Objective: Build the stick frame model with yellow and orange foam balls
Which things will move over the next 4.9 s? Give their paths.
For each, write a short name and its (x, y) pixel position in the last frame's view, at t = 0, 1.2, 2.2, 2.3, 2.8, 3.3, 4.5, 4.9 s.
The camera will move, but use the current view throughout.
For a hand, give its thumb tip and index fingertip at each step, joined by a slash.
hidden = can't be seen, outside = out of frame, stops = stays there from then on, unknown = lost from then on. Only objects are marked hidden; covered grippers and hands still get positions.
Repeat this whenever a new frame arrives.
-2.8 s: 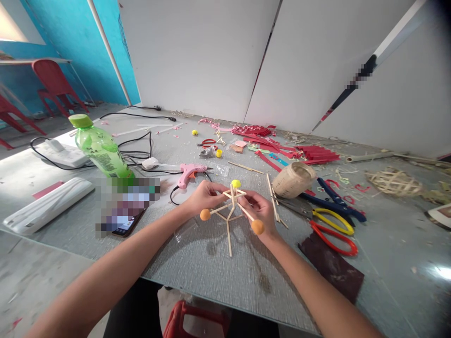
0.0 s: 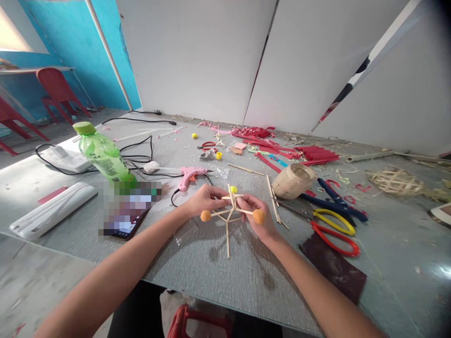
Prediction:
left hand: (234, 205)/(235, 204) (234, 196)/(235, 196) (234, 189)/(234, 189) (233, 187)/(234, 189) (232, 189)/(233, 188) (212, 186)/(223, 182) (215, 189)/(220, 190) (214, 189)/(222, 188)
right hand: (237, 199)/(233, 201) (236, 200)/(237, 199) (248, 193)/(244, 189) (251, 194)/(246, 187) (239, 191)/(237, 193) (246, 186)/(247, 190) (237, 186)/(236, 189) (237, 192)/(235, 197)

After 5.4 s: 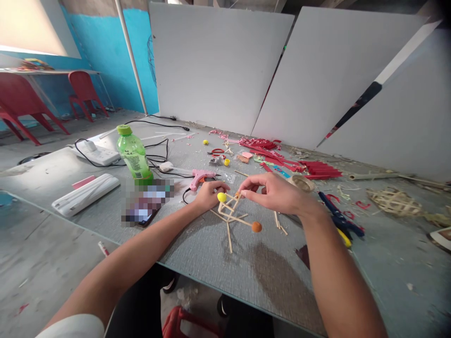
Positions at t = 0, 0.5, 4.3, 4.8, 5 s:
stick frame model with yellow and orange foam balls: (233, 212) (233, 212) (240, 229) stops
white earbud case: (166, 166) (166, 166) hidden outside outside
left hand: (221, 190)/(229, 192) (220, 190)/(229, 192) (192, 152)/(188, 146) outside outside

